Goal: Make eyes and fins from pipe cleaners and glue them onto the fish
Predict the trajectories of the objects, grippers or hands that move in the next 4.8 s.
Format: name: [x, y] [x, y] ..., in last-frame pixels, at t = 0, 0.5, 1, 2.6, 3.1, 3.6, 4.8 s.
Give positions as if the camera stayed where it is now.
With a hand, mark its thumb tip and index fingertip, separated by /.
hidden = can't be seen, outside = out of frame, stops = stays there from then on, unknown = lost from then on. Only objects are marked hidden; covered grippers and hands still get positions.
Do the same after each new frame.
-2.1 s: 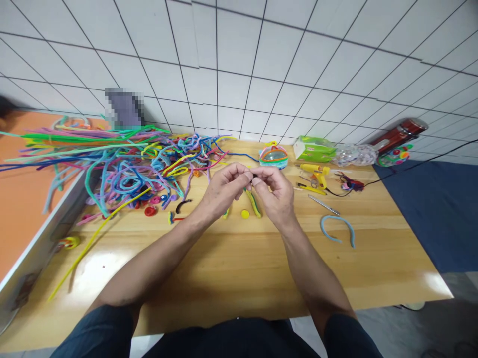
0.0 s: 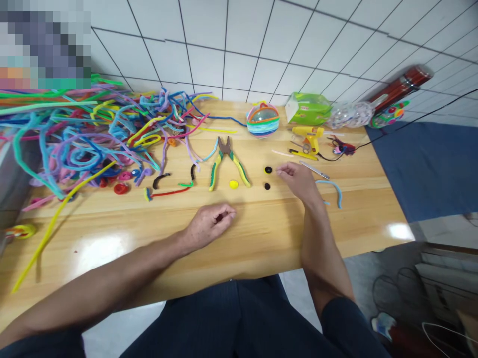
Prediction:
black pipe cleaner coil: [267, 186] [267, 186] [267, 186] [267, 186] [267, 186] [229, 217] [239, 241]
left hand: [231, 215]/[231, 220] [233, 215]/[231, 221] [237, 218]/[232, 225] [233, 218]/[231, 224] [251, 220]/[248, 186] [250, 223]/[245, 232] [260, 238]/[258, 240]
right hand: [276, 174]/[273, 175] [296, 158]/[300, 165] [280, 169]/[283, 173] unknown

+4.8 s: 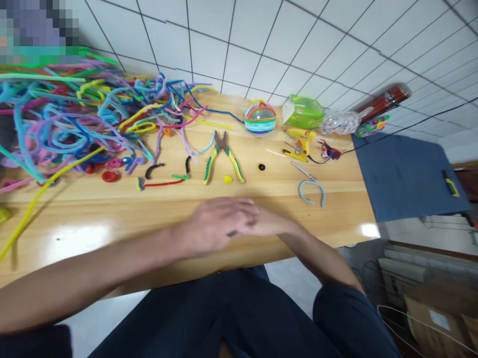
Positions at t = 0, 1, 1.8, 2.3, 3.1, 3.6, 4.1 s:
black pipe cleaner coil: [232, 233] [233, 190] [233, 190] [233, 190] [234, 190] [230, 192] [226, 197]
left hand: [252, 231]/[250, 232] [218, 208]/[215, 209] [230, 190]/[226, 197] [219, 194]/[216, 199] [232, 190]/[227, 197] [208, 204]/[205, 211] [200, 210]/[196, 216]

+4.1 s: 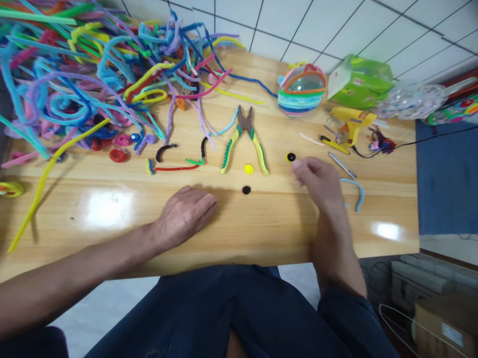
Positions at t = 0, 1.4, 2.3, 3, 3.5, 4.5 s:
left hand: [216, 203]/[211, 208] [255, 192]/[244, 200] [250, 195]/[243, 200] [246, 191]/[237, 197] [245, 187]/[241, 193] [247, 217]/[247, 203]
right hand: [294, 163]/[300, 176] [253, 186]/[253, 190] [249, 189]/[250, 189] [248, 190]/[244, 188] [250, 187]/[248, 184] [265, 178]/[259, 178]

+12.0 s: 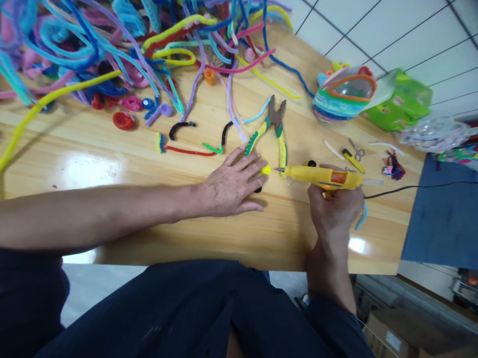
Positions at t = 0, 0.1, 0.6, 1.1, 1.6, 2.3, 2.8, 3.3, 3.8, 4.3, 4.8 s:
black pipe cleaner coil: [258, 190] [258, 190] [258, 190] [258, 190] [258, 190] [258, 190] [258, 190] [258, 190] [258, 190] [273, 174] [266, 170]
yellow hot glue gun: [325, 178] [325, 177] [311, 174] [311, 174] [436, 170] [396, 145] [379, 140] stops
left hand: [260, 206]/[267, 179] [261, 206]/[267, 179] [261, 205]/[267, 178] [260, 205]/[267, 177] [260, 204]/[265, 177] [259, 201]/[266, 179] [259, 200]/[266, 180] [259, 192]/[265, 181] [255, 188]/[267, 180] stops
right hand: [316, 185]/[312, 173] [315, 185]/[315, 173] [309, 180]/[309, 170] [308, 180]/[308, 167] [389, 172]/[385, 180] [381, 149]/[380, 154] [373, 152]/[384, 150] [274, 191]/[273, 188] [258, 193]/[256, 188] [274, 178]/[276, 173] [265, 173]/[269, 166]

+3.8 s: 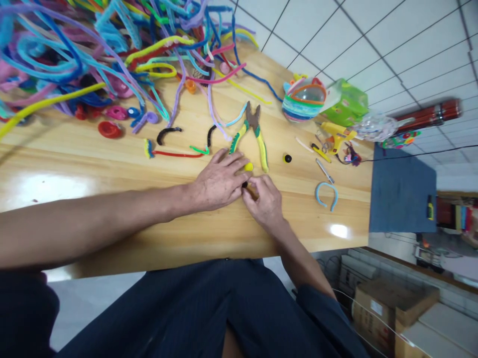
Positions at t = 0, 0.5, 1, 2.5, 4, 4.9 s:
black pipe cleaner coil: [245, 185] [257, 169] [251, 166] [250, 166] [257, 169] [254, 169]
left hand: [242, 183]/[253, 176] [240, 184]/[251, 175] [240, 182]/[251, 176] [241, 181]/[245, 179] [260, 170]/[255, 174] [258, 169]/[253, 174]
right hand: [245, 188]/[244, 183] [258, 173]/[259, 168] [250, 169]/[252, 163] [251, 170]/[252, 163] [255, 177]/[256, 163] [254, 175]/[252, 167]

